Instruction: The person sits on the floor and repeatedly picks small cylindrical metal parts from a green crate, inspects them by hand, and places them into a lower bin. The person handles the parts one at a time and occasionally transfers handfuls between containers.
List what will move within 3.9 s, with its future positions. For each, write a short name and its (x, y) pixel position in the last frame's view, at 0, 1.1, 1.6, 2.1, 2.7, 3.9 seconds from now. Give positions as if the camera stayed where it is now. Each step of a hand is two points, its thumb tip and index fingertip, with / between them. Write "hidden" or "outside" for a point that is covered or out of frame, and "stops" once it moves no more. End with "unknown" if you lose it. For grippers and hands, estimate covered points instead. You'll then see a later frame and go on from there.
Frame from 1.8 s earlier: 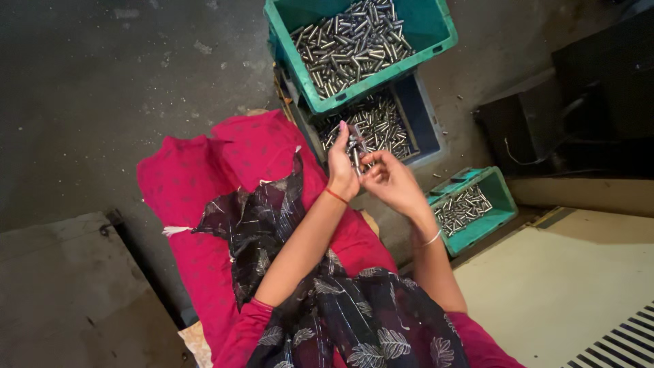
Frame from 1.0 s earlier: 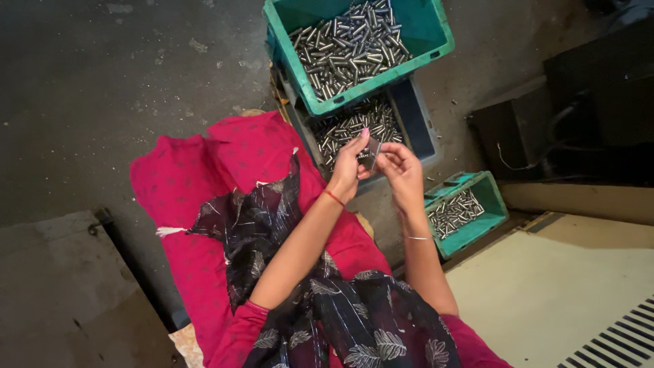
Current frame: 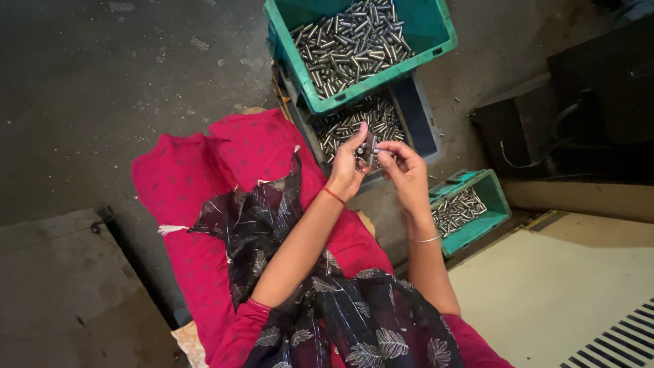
flat slotted metal gauge: (369, 149) (369, 128) (372, 130) (375, 147) (359, 141) (369, 149)
left hand: (361, 126)/(366, 140) (362, 130)/(371, 128) (356, 129)/(369, 133) (367, 131)/(373, 144) (345, 123)/(367, 136) (361, 130)/(375, 134)
right hand: (381, 156)/(378, 148) (375, 158)/(382, 147) (367, 154)/(376, 145) (394, 150)/(387, 145) (398, 155)/(395, 152) (382, 152)/(379, 147)

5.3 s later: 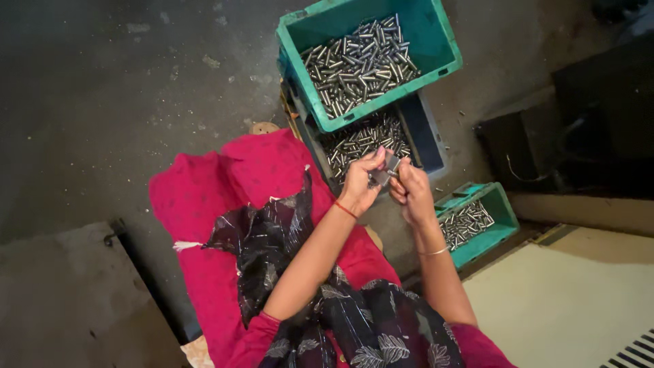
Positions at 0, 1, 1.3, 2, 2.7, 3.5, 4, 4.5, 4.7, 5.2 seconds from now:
flat slotted metal gauge: (385, 168) (366, 162) (364, 157) (377, 156) (371, 151) (378, 158) (383, 162) (390, 170) (395, 174) (381, 135)
steel pin: hidden hidden hidden hidden hidden (387, 162) (392, 164) (404, 174) (433, 170) (531, 155)
left hand: (380, 148)/(390, 151) (356, 140)/(377, 148) (354, 139)/(375, 147) (379, 151)/(381, 149) (359, 140)/(380, 139) (372, 144)/(378, 150) (379, 147)/(386, 149) (393, 161)/(394, 166) (397, 161)/(396, 168) (378, 128)/(377, 133)
right hand: (405, 163)/(396, 178) (362, 186)/(369, 164) (367, 180)/(374, 165) (391, 168)/(391, 158) (392, 166)/(391, 159) (394, 161)/(391, 155) (398, 164)/(395, 158) (398, 177)/(396, 172) (405, 182)/(397, 182) (531, 156)/(510, 162)

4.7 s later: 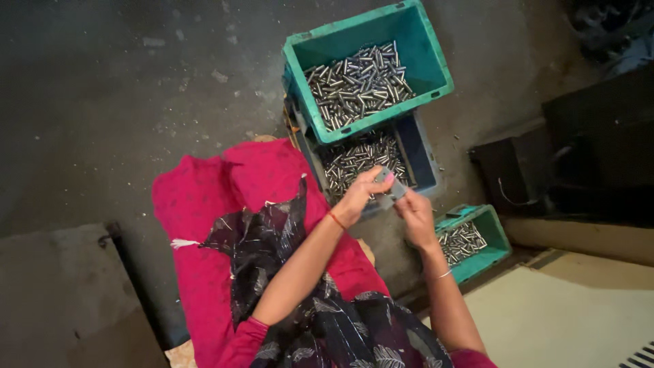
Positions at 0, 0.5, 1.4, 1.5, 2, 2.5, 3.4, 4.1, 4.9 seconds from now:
flat slotted metal gauge: (390, 189) (378, 150) (372, 152) (373, 150) (372, 145) (378, 148) (367, 159) (380, 154) (386, 166)
large handful of steel pins: hidden hidden hidden hidden hidden (326, 53) (397, 141) (372, 182) (372, 192)
steel pin: (427, 186) (520, 175) hidden hidden hidden hidden hidden hidden hidden
left hand: (392, 176)/(392, 183) (375, 143)/(374, 149) (366, 137)/(372, 148) (366, 137)/(371, 148) (366, 134)/(370, 143) (364, 138)/(375, 154) (347, 152)/(363, 154) (358, 148)/(372, 151) (383, 169)/(394, 176)
right hand: (399, 197)/(392, 196) (520, 177)/(501, 181) (344, 94)/(328, 57) (343, 71)/(327, 48) (333, 87)/(312, 80) (312, 73)/(315, 58) (418, 111)/(401, 122) (399, 178)/(384, 176) (376, 175)/(375, 179)

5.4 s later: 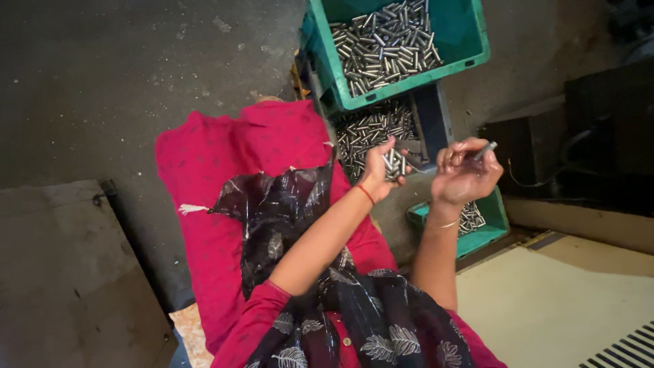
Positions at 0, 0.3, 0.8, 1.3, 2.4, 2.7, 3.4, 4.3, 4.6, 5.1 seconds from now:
flat slotted metal gauge: (409, 153) (379, 129) (368, 133) (390, 143) (389, 144) (393, 153) (393, 156) (404, 165) (405, 160) (403, 159)
large handful of steel pins: (393, 165) (366, 146) (360, 149) (377, 155) (375, 153) (379, 159) (379, 161) (389, 165) (390, 163) (387, 160)
left hand: (392, 136)/(403, 154) (353, 118)/(369, 131) (346, 124)/(362, 135) (376, 126)/(390, 142) (375, 124)/(381, 142) (385, 130)/(390, 148) (384, 132)/(389, 148) (399, 139)/(400, 159) (398, 134)/(402, 154) (394, 129)/(397, 148)
right hand: (491, 158)/(465, 154) (431, 142)/(419, 128) (367, 159)/(363, 137) (412, 150)/(407, 144) (420, 159)/(421, 141) (413, 158)/(412, 150) (411, 159)/(411, 152) (417, 158)/(407, 171) (426, 160)/(412, 165) (428, 163)/(416, 168)

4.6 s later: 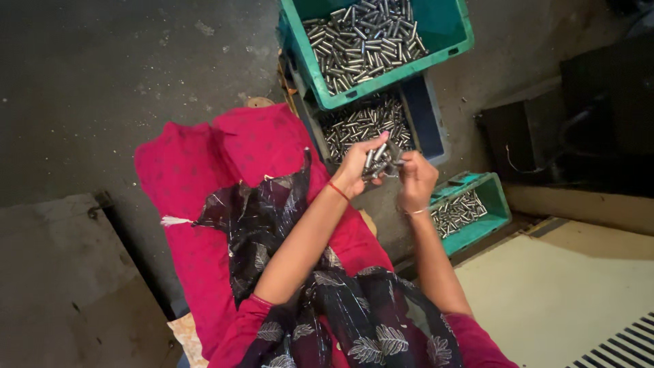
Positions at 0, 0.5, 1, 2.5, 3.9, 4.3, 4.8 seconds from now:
flat slotted metal gauge: (392, 157) (391, 157) (372, 142) (390, 160) (381, 147) (379, 144) (383, 149)
large handful of steel pins: (377, 162) (375, 159) (360, 152) (376, 161) (368, 152) (365, 158) (368, 159)
left hand: (383, 132)/(389, 152) (379, 127)/(384, 146) (361, 124)/(368, 137) (384, 131)/(388, 153) (369, 124)/(375, 142) stops
right hand: (413, 157)/(400, 163) (415, 160)/(405, 166) (365, 178)/(370, 161) (401, 161)/(400, 157) (392, 163)/(409, 132) (378, 160)/(386, 148) (396, 160)/(400, 149)

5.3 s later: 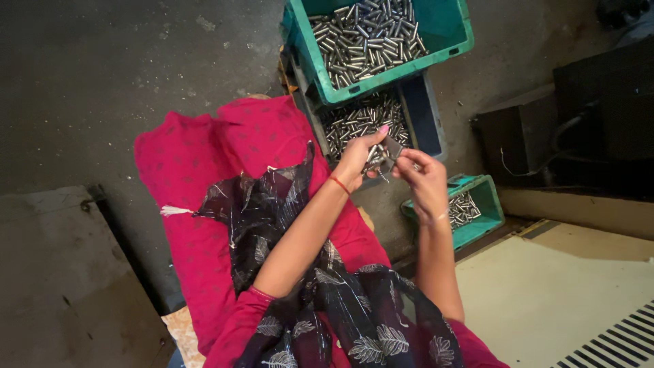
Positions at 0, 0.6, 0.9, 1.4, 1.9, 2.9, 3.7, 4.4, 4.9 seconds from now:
flat slotted metal gauge: (389, 154) (375, 136) (382, 143) (386, 153) (377, 134) (373, 136) (383, 144) (387, 150) (377, 134)
large handful of steel pins: (374, 156) (365, 149) (367, 153) (372, 157) (364, 149) (363, 145) (370, 155) (373, 155) (367, 153)
steel pin: hidden (370, 164) (400, 149) (396, 155) hidden hidden hidden hidden hidden
left hand: (384, 127)/(385, 148) (361, 118)/(369, 133) (370, 120)/(374, 141) (381, 126)/(382, 146) (364, 119)/(371, 134) (359, 115)/(369, 135) (373, 121)/(378, 142) (377, 123)/(385, 142) (363, 119)/(373, 133)
right hand: (401, 161)/(401, 153) (369, 171)/(383, 162) (406, 151)/(400, 144) (395, 158)/(396, 150) (368, 162)/(375, 146) (398, 166)/(405, 151) (407, 150)/(398, 143) (402, 156)/(397, 150) (373, 159)/(377, 146)

